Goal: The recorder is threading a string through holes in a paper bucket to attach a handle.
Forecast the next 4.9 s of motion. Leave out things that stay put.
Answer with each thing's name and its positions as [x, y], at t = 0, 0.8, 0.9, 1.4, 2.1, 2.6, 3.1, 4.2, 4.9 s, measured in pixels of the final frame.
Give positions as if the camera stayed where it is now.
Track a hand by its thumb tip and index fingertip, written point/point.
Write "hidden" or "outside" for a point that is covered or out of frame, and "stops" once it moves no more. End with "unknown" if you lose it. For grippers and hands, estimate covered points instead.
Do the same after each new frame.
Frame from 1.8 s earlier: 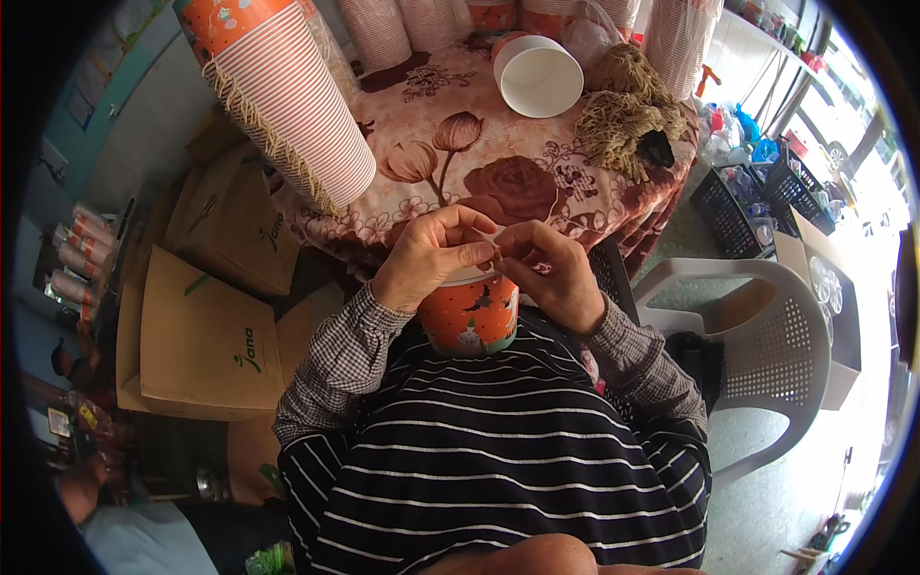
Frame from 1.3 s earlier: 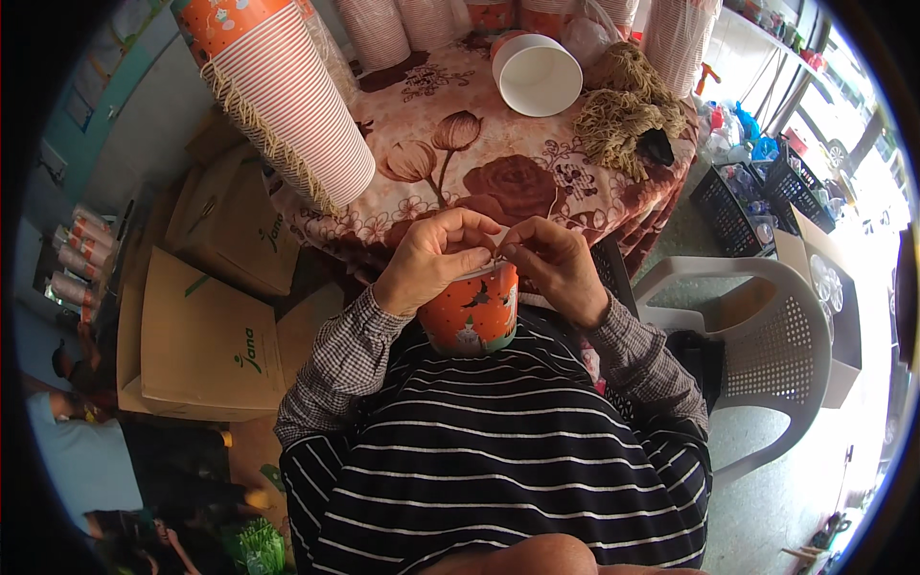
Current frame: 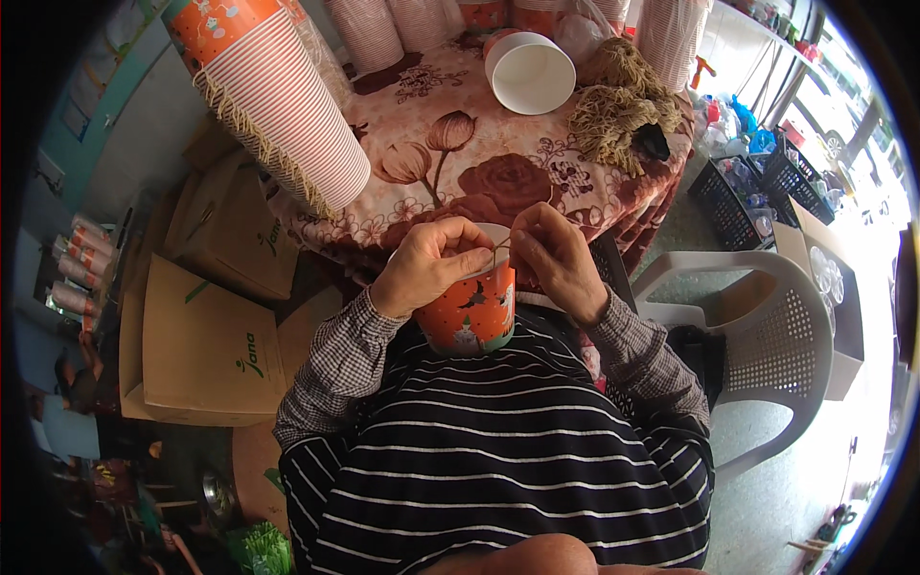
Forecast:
orange printed paper bucket: [467, 302] [468, 300] [467, 298] [458, 283] [480, 282] [480, 283] [485, 283] [459, 301] [484, 284]
tan handle string: [502, 246] [504, 252] [505, 252] [499, 274] [491, 298] [489, 324] [514, 316] [469, 265] [495, 267]
left hand: [490, 255]/[491, 248] [503, 256]/[504, 244] [501, 256]/[501, 241] [472, 267]/[473, 258] [474, 285]/[473, 276] [475, 291]/[474, 282] [478, 283]/[473, 272] [469, 274]/[465, 253] [498, 311]/[512, 285]
right hand: [517, 237]/[517, 235] [515, 238]/[518, 236] [515, 241]/[518, 234] [535, 287]/[528, 262] [537, 330]/[520, 325] [526, 376]/[500, 381] [597, 345]/[588, 319] [501, 274]/[490, 256] [522, 278]/[503, 287]

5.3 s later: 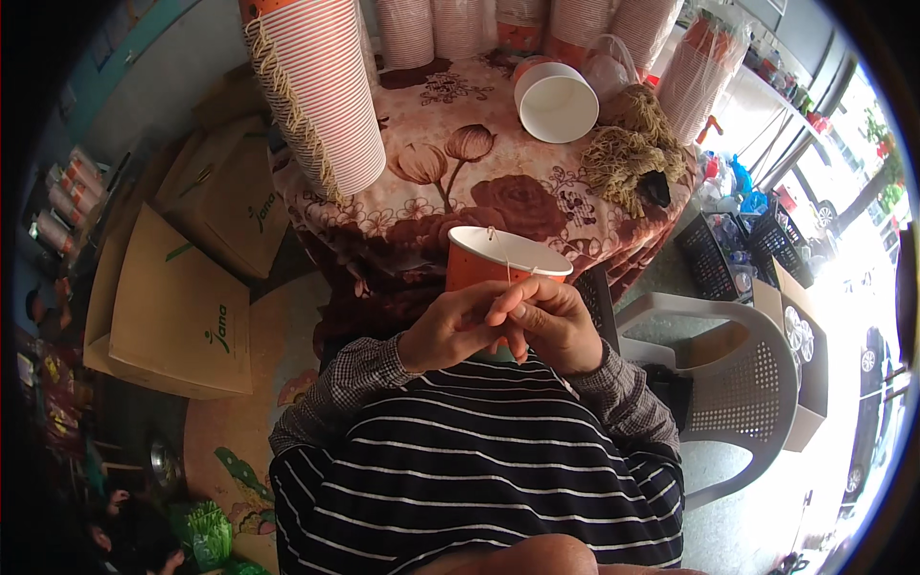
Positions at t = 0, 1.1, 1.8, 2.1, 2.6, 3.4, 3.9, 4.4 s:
tan handle string: [509, 276] [510, 305] [491, 292] [497, 298] [505, 302] [500, 303] [498, 306] [497, 317]
left hand: [509, 323]/[520, 303] [500, 308]/[506, 303] [466, 277]/[469, 271] [469, 268]/[477, 277] [487, 296]/[479, 308] [489, 299]/[478, 301] [491, 305]/[482, 299] [492, 320]/[486, 309]
right hand: [523, 301]/[506, 307] [517, 320]/[511, 269] [517, 299]/[516, 293] [522, 297]/[520, 293] [509, 315]/[504, 301] [501, 324]/[504, 293] [506, 315]/[518, 302] [504, 326]/[515, 316]

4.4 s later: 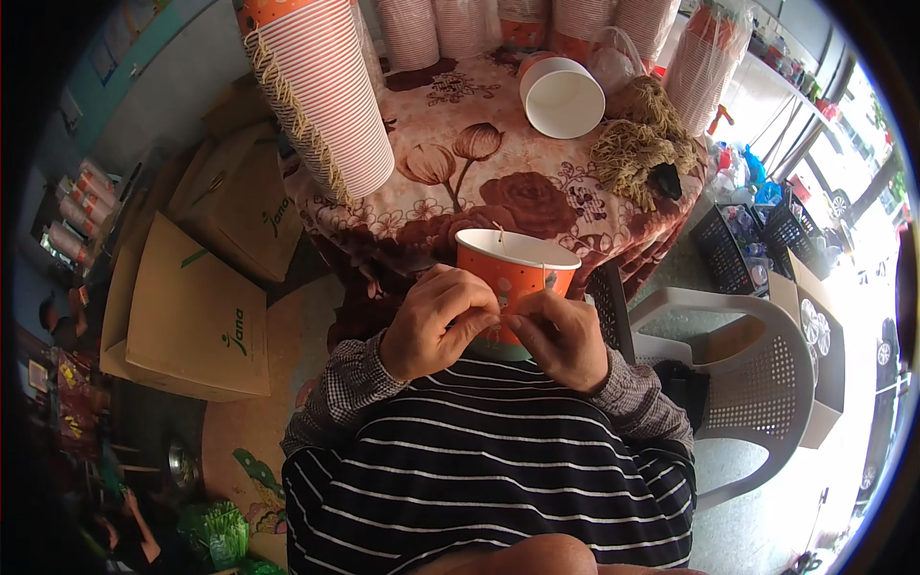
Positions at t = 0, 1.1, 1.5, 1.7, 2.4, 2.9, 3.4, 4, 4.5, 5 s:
orange printed paper bucket: [509, 290] [508, 292] [470, 299] [443, 301] [441, 298] [445, 297] [441, 295] [441, 291] stops
tan handle string: [503, 316] [492, 310] [462, 259] [433, 267] [437, 264] [453, 265] [447, 275] stops
left hand: [498, 319]/[492, 308] [480, 329]/[485, 305] [453, 282]/[460, 254] [428, 270]/[435, 248] [435, 265]/[447, 241] [442, 270]/[458, 247] [439, 268]/[457, 251] [438, 273]/[444, 258] stops
right hand: [511, 324]/[522, 314] [572, 266]/[572, 266] [507, 247]/[507, 248] [467, 239]/[469, 242] [476, 248]/[479, 248] [483, 264]/[482, 260] [468, 279]/[465, 274] [465, 284]/[467, 277] [459, 295]/[463, 287] [461, 294]/[464, 287]

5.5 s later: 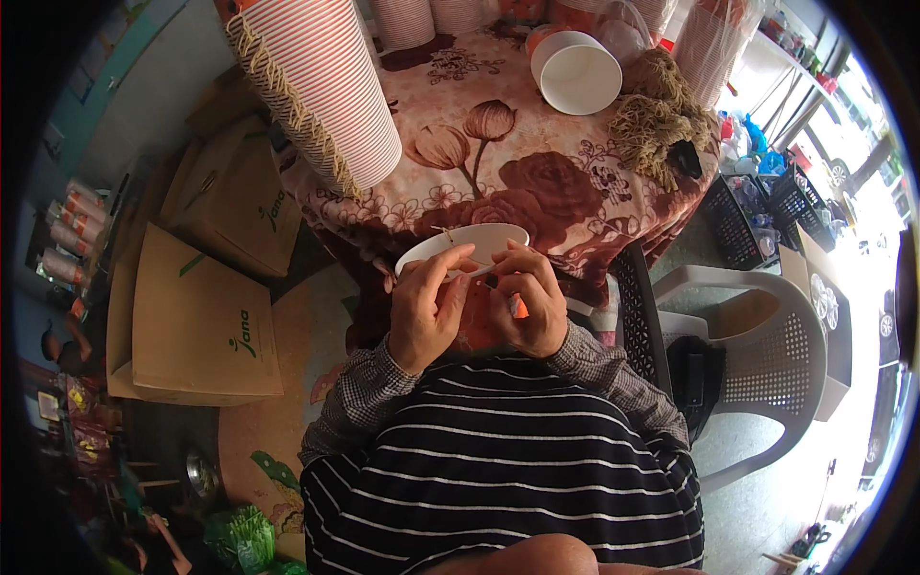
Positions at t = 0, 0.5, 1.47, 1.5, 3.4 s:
tan handle string: [479, 279] [482, 294] [483, 301] [483, 301] [513, 246]
left hand: [466, 275]/[471, 245] [465, 290]/[469, 276] [482, 300]/[469, 294] [482, 302]/[469, 295] [478, 256]/[493, 222]
right hand: [497, 292]/[503, 286] [498, 298]/[502, 288] [489, 305]/[498, 296] [489, 305]/[498, 297] [520, 268]/[524, 259]

